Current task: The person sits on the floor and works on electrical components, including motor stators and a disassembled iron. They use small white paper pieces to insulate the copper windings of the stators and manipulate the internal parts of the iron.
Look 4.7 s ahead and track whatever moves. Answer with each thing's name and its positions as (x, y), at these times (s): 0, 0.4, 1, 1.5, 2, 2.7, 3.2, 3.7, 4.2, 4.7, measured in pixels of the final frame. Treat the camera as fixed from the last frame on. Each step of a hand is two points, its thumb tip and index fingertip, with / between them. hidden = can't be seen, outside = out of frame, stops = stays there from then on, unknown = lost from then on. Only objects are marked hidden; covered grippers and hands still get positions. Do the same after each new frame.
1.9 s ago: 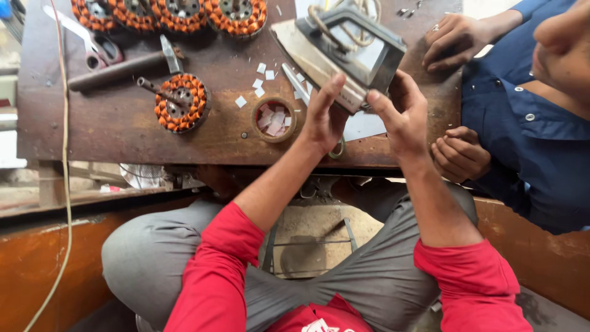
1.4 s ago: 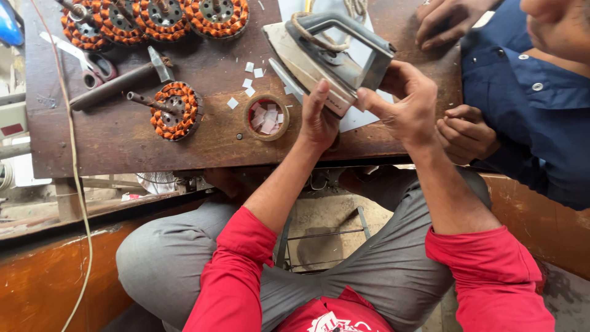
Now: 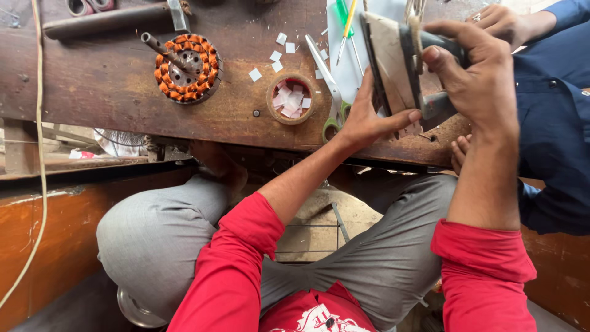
grey and white electric iron with cord: (406, 76) (410, 76) (416, 79) (416, 77) (405, 83) (364, 70) (371, 64) (361, 64) (372, 62) (376, 65)
left hand: (413, 113)/(389, 57) (407, 102)/(393, 54) (414, 106)/(399, 56) (411, 102)/(398, 57) (381, 86)/(395, 64) (354, 79)/(347, 54) (359, 72)/(345, 44) (330, 61)/(349, 47) (331, 67)/(350, 50) (325, 65)/(356, 47)
right hand: (425, 52)/(432, 30) (433, 49)/(429, 38) (444, 55)/(440, 42) (444, 52)/(442, 38) (449, 55)/(435, 42) (537, 40)/(524, 33) (575, 42)/(550, 44) (477, 79)/(466, 46) (401, 98)/(413, 71) (403, 97)/(413, 71)

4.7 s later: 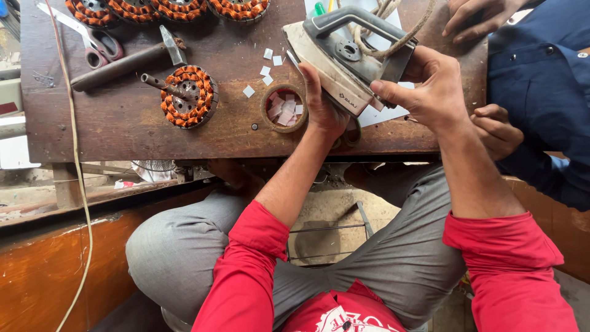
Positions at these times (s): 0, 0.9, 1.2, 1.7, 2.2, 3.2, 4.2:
grey and white electric iron with cord: (348, 61) (343, 89) (342, 94) (340, 98) (344, 97) (341, 97) (347, 98)
left hand: (300, 71)/(334, 48) (297, 68)/(343, 60) (301, 67)/(340, 62) (311, 70)/(340, 67) (323, 73)/(343, 72) (313, 68)/(353, 67) (309, 70)/(364, 73)
right hand: (374, 86)/(383, 60) (376, 78)/(372, 89) (371, 91)/(374, 88) (374, 86)/(377, 91) (366, 105)/(368, 90) (363, 101)/(375, 101) (385, 86)/(381, 88)

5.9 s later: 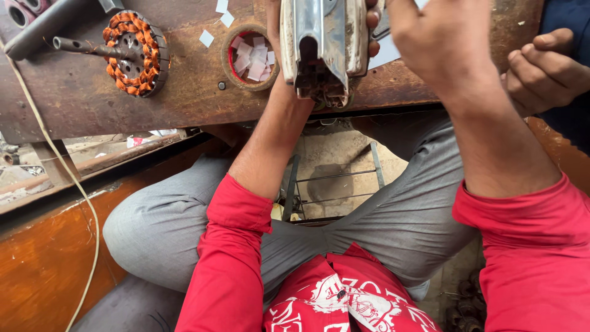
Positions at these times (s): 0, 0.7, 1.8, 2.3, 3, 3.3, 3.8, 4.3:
grey and white electric iron with cord: (324, 41) (326, 40) (323, 44) (335, 46) (381, 31) (381, 19) (384, 21) (387, 23)
left hand: outside outside outside outside (309, 1)/(364, 7) outside outside outside

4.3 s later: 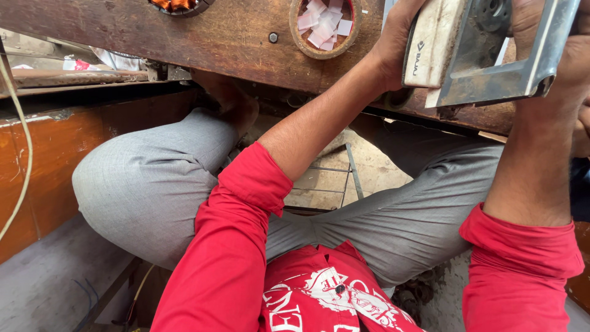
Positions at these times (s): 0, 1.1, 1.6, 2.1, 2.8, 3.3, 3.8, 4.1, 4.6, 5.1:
grey and white electric iron with cord: (475, 46) (426, 40) (433, 41) (429, 42) (421, 44) (423, 45) (425, 48) (433, 49) (423, 49) (429, 45)
left hand: outside/(467, 17) outside/(446, 3) outside/(470, 5) outside/(459, 7) outside/(457, 7) outside/(469, 12) outside/(475, 6) outside/(472, 12) outside/(465, 14) outside/(466, 14)

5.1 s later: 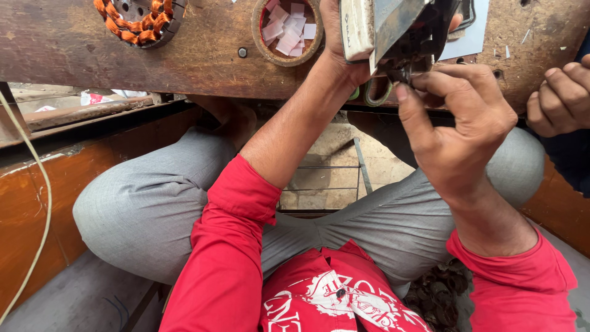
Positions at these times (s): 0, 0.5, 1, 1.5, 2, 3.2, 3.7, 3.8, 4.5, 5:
grey and white electric iron with cord: (395, 33) (395, 37) (396, 37) (409, 38) (413, 35) (401, 43) (394, 60) (394, 61) (400, 62) (393, 64)
left hand: outside outside outside outside outside outside/(411, 14) unknown
right hand: (402, 88)/(418, 80) (414, 95)/(405, 98) (411, 97)/(407, 86) (464, 78)/(448, 80) (439, 90)/(450, 61) (457, 71)/(469, 57) (443, 101)/(453, 84) (442, 108)/(450, 90) (405, 102)/(408, 86) (378, 113)/(365, 102)

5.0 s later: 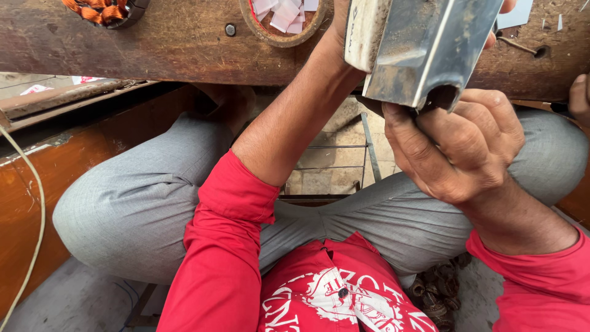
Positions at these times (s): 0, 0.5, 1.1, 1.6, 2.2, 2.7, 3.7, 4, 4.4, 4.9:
grey and white electric iron with cord: (419, 46) (427, 46) (447, 35) (434, 16) outside outside outside outside outside outside
left hand: outside outside outside outside outside outside outside outside outside (552, 38)/outside
right hand: (397, 109)/(382, 101) (406, 105)/(402, 98) (425, 97)/(442, 92) (442, 121)/(484, 97) (588, 121)/outside outside outside outside outside outside

